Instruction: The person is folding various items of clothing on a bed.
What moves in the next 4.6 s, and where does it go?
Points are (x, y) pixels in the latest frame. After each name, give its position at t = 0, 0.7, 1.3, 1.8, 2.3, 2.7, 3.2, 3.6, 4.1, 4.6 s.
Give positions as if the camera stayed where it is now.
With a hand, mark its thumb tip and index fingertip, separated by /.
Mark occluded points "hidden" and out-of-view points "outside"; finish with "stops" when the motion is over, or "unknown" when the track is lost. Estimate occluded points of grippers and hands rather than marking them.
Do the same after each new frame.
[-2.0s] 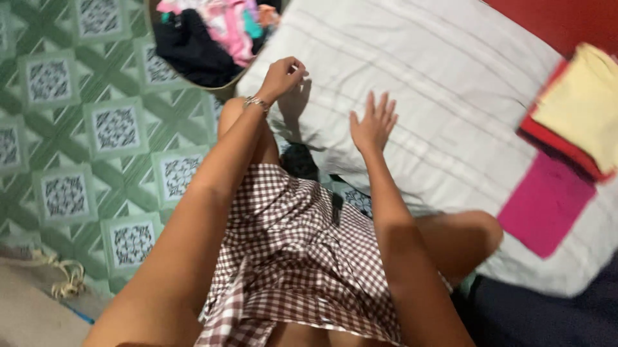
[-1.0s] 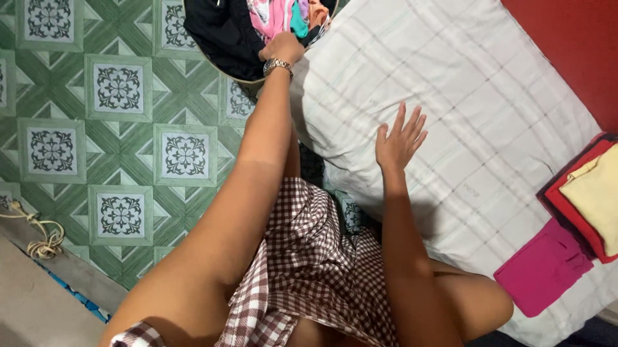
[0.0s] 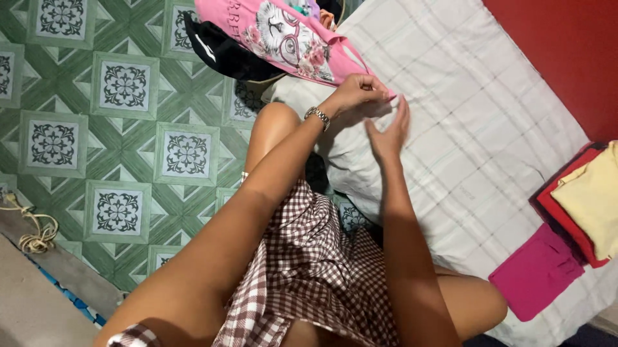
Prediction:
pink long-sleeved shirt with cat print: (282, 40) (438, 59) (467, 112) (472, 123) (466, 113) (444, 119) (454, 120) (451, 119) (433, 150) (434, 143)
left hand: (385, 94)/(384, 93) (300, 35)/(297, 38) (367, 71)/(365, 75) (388, 127)/(386, 122) (390, 139)/(393, 132) (395, 152)/(418, 124) (397, 157)/(422, 130) (395, 179)/(435, 152) (409, 153)/(413, 146) (395, 154)/(416, 142)
right hand: (370, 118)/(402, 93) (574, 110)/(575, 103) (483, 196)/(485, 189) (458, 192)/(457, 185) (448, 189)/(444, 187) (449, 202)/(450, 180) (462, 189)/(455, 175) (422, 183)/(432, 166) (480, 194)/(474, 184) (492, 198)/(516, 200)

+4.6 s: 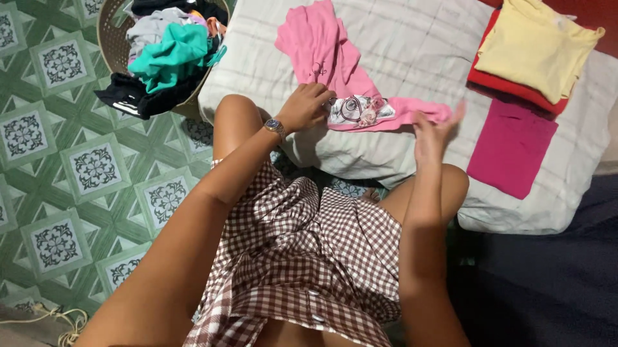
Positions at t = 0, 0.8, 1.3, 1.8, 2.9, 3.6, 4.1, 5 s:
pink long-sleeved shirt with cat print: (343, 87) (356, 90) (310, 80) (390, 52) (390, 53) (363, 55) (370, 84) (361, 87)
left hand: (325, 116)/(334, 96) (330, 69)/(331, 70) (166, 45)/(189, 21) outside (340, 105)/(341, 107) (341, 111)/(349, 82) (283, 71)/(290, 64) (266, 105)/(264, 104)
right hand: (429, 113)/(451, 105) (472, 123)/(477, 112) (475, 130)/(475, 120) (507, 90)/(525, 70) (355, 115)/(344, 114) (353, 145)/(343, 140) (493, 205)/(498, 205) (389, 136)/(398, 141)

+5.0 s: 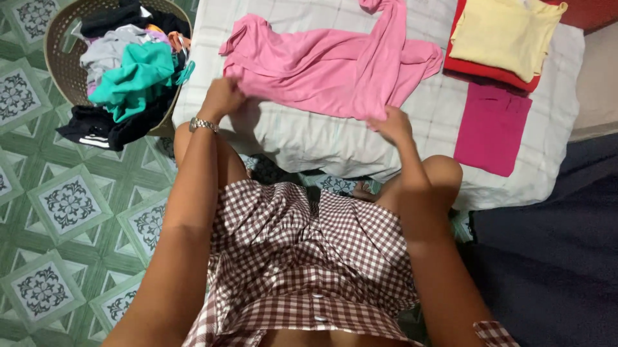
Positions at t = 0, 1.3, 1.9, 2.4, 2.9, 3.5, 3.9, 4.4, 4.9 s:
pink long-sleeved shirt with cat print: (333, 69) (280, 31) (316, 69) (354, 70) (367, 82) (363, 72) (334, 71) (319, 71) outside
left hand: (240, 101)/(237, 99) (156, 10)/(161, 19) (232, 93)/(234, 98) (265, 89)/(252, 61) (281, 42)/(271, 31) (297, 102)/(306, 94) (187, 64)/(193, 63) (181, 39)/(188, 45) unknown

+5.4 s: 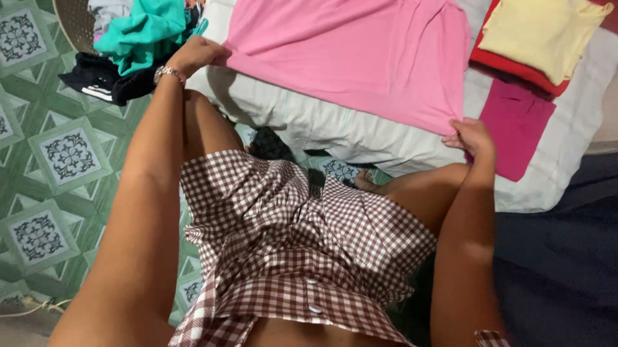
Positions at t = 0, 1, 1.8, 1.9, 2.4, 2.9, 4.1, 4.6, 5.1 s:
pink long-sleeved shirt with cat print: (357, 53) (365, 60) (354, 67) (354, 67) (355, 69) (352, 70) (350, 71) (346, 73) (346, 75)
left hand: (227, 49)/(231, 55) (238, 21)/(238, 27) (243, 33)/(230, 38) (243, 35)/(232, 41) (237, 46)/(228, 52) (227, 40)/(220, 47) (250, 56)/(250, 40) (239, 52)/(234, 44) (236, 53)/(226, 41)
right hand: (448, 120)/(448, 127) (445, 117)/(454, 124) (443, 129)/(447, 134) (443, 133)/(447, 136) (449, 133)/(452, 136) (447, 134)/(452, 138) (438, 107)/(442, 98) (465, 110)/(467, 104) (447, 137)/(450, 136)

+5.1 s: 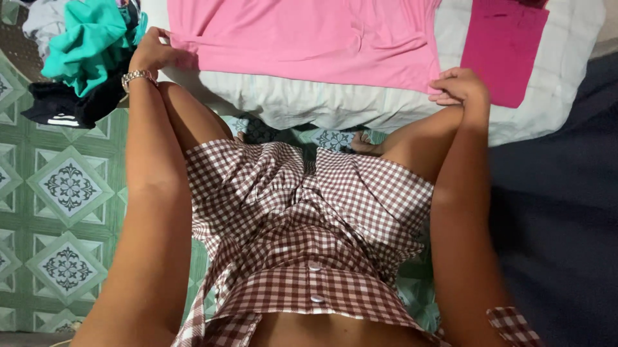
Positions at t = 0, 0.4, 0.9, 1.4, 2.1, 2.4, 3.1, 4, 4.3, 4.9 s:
pink long-sleeved shirt with cat print: (309, 39) (311, 38) (305, 38) (303, 21) (303, 9) (304, 20) (305, 16) (304, 31) (311, 29) (303, 30)
left hand: (186, 43)/(172, 32) (175, 42)/(163, 37) (168, 22)/(161, 24) (206, 25)/(200, 30) (213, 31)/(210, 39) (218, 37)/(214, 48) (233, 37)/(227, 37) (259, 33)/(258, 24) (193, 15)/(192, 11) (180, 8)/outside
right hand: (433, 81)/(436, 79) (439, 82)/(443, 84) (455, 60)/(454, 58) (404, 13)/(405, 11) outside outside (285, 74)/(275, 65) (368, 79)/(370, 69) (375, 73)/(381, 66) (360, 70)/(361, 53)

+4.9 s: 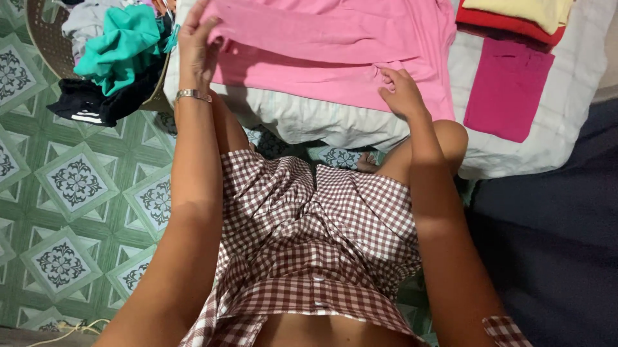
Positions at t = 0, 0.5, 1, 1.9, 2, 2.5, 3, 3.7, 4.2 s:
left hand: (219, 20)/outside (196, 13)/outside (203, 22)/outside (203, 40)/(209, 18) (202, 37)/(207, 14) (180, 24)/(181, 1) (176, 18)/(176, 2) (172, 30)/(178, 6) (162, 26)/(161, 1)
right hand: (379, 89)/(381, 73) (413, 61)/(408, 71) (420, 71)/(418, 74) (436, 86)/(437, 96) (442, 84)/(445, 87) (433, 96)/(428, 80) (437, 87)/(430, 85) (435, 103)/(432, 111) (431, 106)/(443, 109)

